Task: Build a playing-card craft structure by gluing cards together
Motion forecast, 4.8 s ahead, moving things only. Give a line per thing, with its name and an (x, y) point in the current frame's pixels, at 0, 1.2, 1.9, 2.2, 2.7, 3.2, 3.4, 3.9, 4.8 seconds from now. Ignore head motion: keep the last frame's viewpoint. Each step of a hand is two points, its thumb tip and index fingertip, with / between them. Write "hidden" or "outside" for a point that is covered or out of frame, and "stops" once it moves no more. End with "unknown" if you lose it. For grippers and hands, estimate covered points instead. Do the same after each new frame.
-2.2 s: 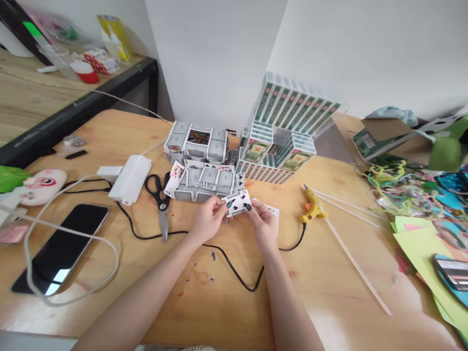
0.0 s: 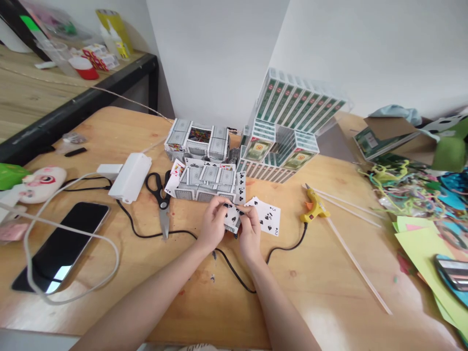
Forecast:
folded spade playing card: (232, 218) (230, 221) (231, 217) (232, 214) (231, 216) (233, 215) (233, 216) (231, 220) (239, 212)
left hand: (227, 208)/(230, 206) (229, 207)/(230, 207) (229, 206)/(231, 211) (230, 205)/(236, 207) (232, 204)/(236, 210) (235, 207)/(240, 208) (234, 208)/(239, 207) (232, 206)/(235, 207) (236, 211)/(240, 210)

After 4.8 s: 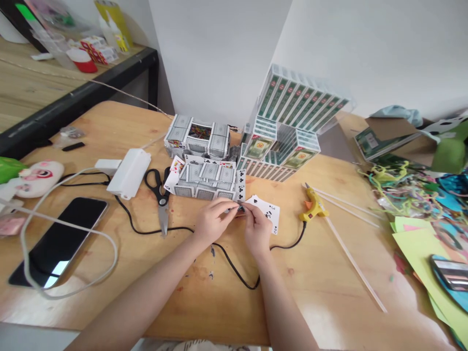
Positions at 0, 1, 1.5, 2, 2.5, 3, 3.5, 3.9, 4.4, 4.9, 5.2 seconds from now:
folded playing card with gray back: (238, 209) (239, 210) (239, 210) (239, 208) (238, 206) (236, 204) (234, 206) (236, 209) (232, 214) (232, 218) (234, 215)
folded spade playing card: (238, 210) (240, 211) (239, 211) (239, 209) (238, 208) (235, 208) (234, 208) (236, 210) (233, 214) (233, 218) (235, 215)
left hand: (236, 209)/(240, 208) (233, 215)/(240, 209) (233, 210)/(235, 208) (230, 211)/(237, 206) (228, 207)/(233, 200) (230, 205)/(232, 196) (226, 204)/(231, 194) (227, 205)/(232, 199) (232, 211)/(235, 209) (228, 209)/(238, 203) (229, 207)/(236, 202)
right hand: (247, 210)/(241, 205) (249, 208)/(244, 206) (247, 207)/(242, 206) (248, 210)/(241, 204) (242, 209)/(245, 201) (243, 207)/(238, 209) (245, 205)/(239, 202) (244, 205)/(234, 199) (240, 208)/(236, 211) (233, 214)/(233, 205) (236, 210)/(230, 203)

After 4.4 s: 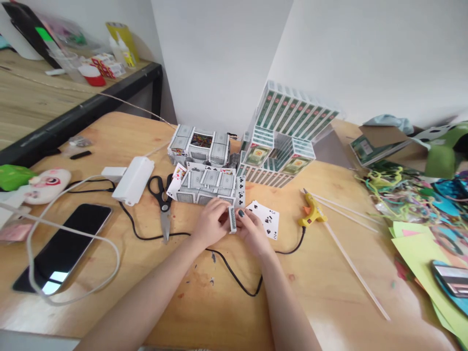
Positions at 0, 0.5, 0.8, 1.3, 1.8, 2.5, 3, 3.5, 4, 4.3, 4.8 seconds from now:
folded playing card with gray back: (233, 219) (232, 223) (235, 220) (235, 210) (229, 201) (238, 209) (240, 212) (240, 215) stops
folded spade playing card: (233, 219) (233, 223) (235, 220) (240, 212) (253, 209) (249, 211) (243, 212) (242, 215) stops
left hand: (232, 216)/(235, 214) (228, 215)/(238, 208) (230, 213)/(236, 207) (225, 208)/(231, 203) (219, 204)/(222, 197) (238, 221)/(235, 220) (237, 224)/(234, 223) stops
right hand: (240, 213)/(236, 216) (234, 220)/(233, 210) (236, 215)/(231, 208) (245, 209)/(241, 204) (259, 208)/(252, 203) (253, 208)/(249, 204) (247, 210)/(244, 203) (244, 211)/(243, 202) (243, 211)/(242, 202) (242, 212)/(241, 203) (239, 213)/(237, 206)

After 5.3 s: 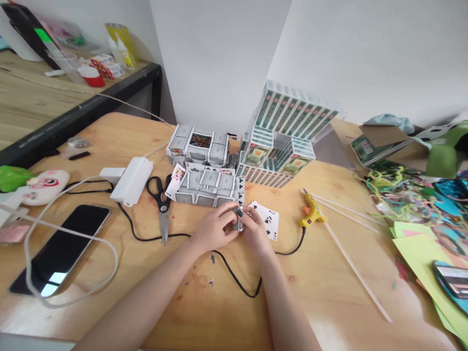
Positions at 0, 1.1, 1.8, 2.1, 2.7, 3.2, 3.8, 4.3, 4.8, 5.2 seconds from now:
folded playing card with gray back: (239, 218) (239, 215) (235, 215) (236, 218) (239, 221) (239, 214) (247, 212) stops
folded spade playing card: (240, 218) (240, 215) (236, 215) (237, 218) (239, 221) (240, 214) (247, 213) stops
left hand: (235, 229)/(233, 228) (242, 229)/(243, 203) (241, 228)/(242, 202) (243, 230)/(244, 205) (243, 234)/(248, 208) (241, 229)/(243, 204) (234, 211)/(239, 201) (239, 221)/(243, 205) (242, 229)/(243, 204) (241, 229)/(243, 204)
right hand: (241, 214)/(242, 211) (242, 213)/(246, 207) (238, 219)/(233, 210) (237, 220)/(234, 210) (241, 218)/(238, 213) (239, 221)/(234, 214) (239, 222)/(243, 204) (239, 225)/(246, 202) (252, 218)/(255, 198) (254, 219)/(256, 197)

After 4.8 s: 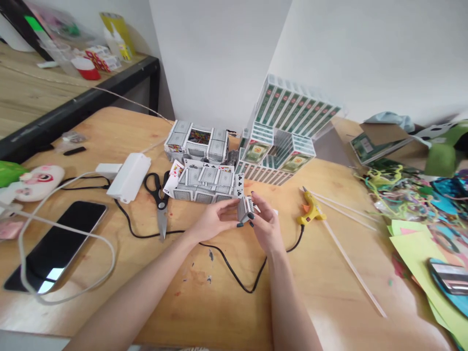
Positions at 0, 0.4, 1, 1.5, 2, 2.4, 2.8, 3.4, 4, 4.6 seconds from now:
folded playing card with gray back: (245, 209) (243, 210) (240, 206) (240, 207) (239, 208) (239, 208) (239, 208) (237, 204) (234, 205) (228, 210)
folded spade playing card: (246, 209) (245, 210) (242, 206) (242, 207) (243, 208) (242, 209) (241, 209) (239, 204) (236, 205) (230, 211)
left hand: (241, 226)/(242, 201) (240, 226)/(242, 201) (236, 218)/(238, 196) (236, 218)/(238, 198) (234, 218)/(238, 198) (232, 216)/(237, 198) (232, 217)/(237, 199) (232, 214)/(236, 196) (228, 216)/(240, 198) (228, 207)/(226, 211)
right hand: (251, 215)/(254, 196) (253, 216)/(255, 195) (249, 210)/(246, 202) (249, 212)/(246, 204) (248, 212)/(244, 205) (246, 210)/(243, 211) (246, 211)/(244, 215) (251, 208)/(243, 212) (239, 214)/(239, 208) (230, 219)/(234, 216)

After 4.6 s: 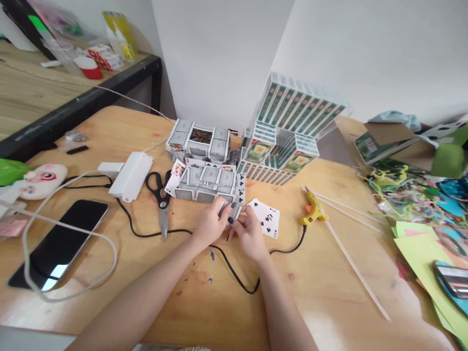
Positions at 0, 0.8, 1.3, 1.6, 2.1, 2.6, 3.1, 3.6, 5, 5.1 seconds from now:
folded playing card with gray back: (230, 210) (238, 201) (246, 199) (247, 199) (250, 190) (252, 199) (251, 201) (256, 198) (218, 185) (221, 191)
folded spade playing card: (231, 211) (240, 202) (247, 199) (247, 199) (251, 191) (253, 200) (252, 202) (257, 200) (276, 209) (272, 208)
gray playing-card structure with protruding end cards: (205, 181) (205, 181) (206, 182) (208, 185) (215, 189) (216, 191) (215, 193) (217, 193) stops
left hand: (229, 207)/(227, 210) (231, 207)/(223, 221) (223, 204)/(226, 192) (224, 210)/(231, 206) (233, 217)/(238, 213) (226, 209)/(225, 209) (227, 208)/(228, 209) (220, 200)/(224, 196) (217, 182)/(216, 185) (219, 189)/(218, 193)
right hand: (232, 219)/(236, 216) (242, 209)/(242, 207) (255, 206)/(251, 203) (257, 207)/(256, 196) (257, 197)/(256, 191) (253, 207)/(257, 208) (251, 208)/(254, 207) (265, 204)/(265, 200) (270, 211)/(270, 212) (266, 212)/(266, 210)

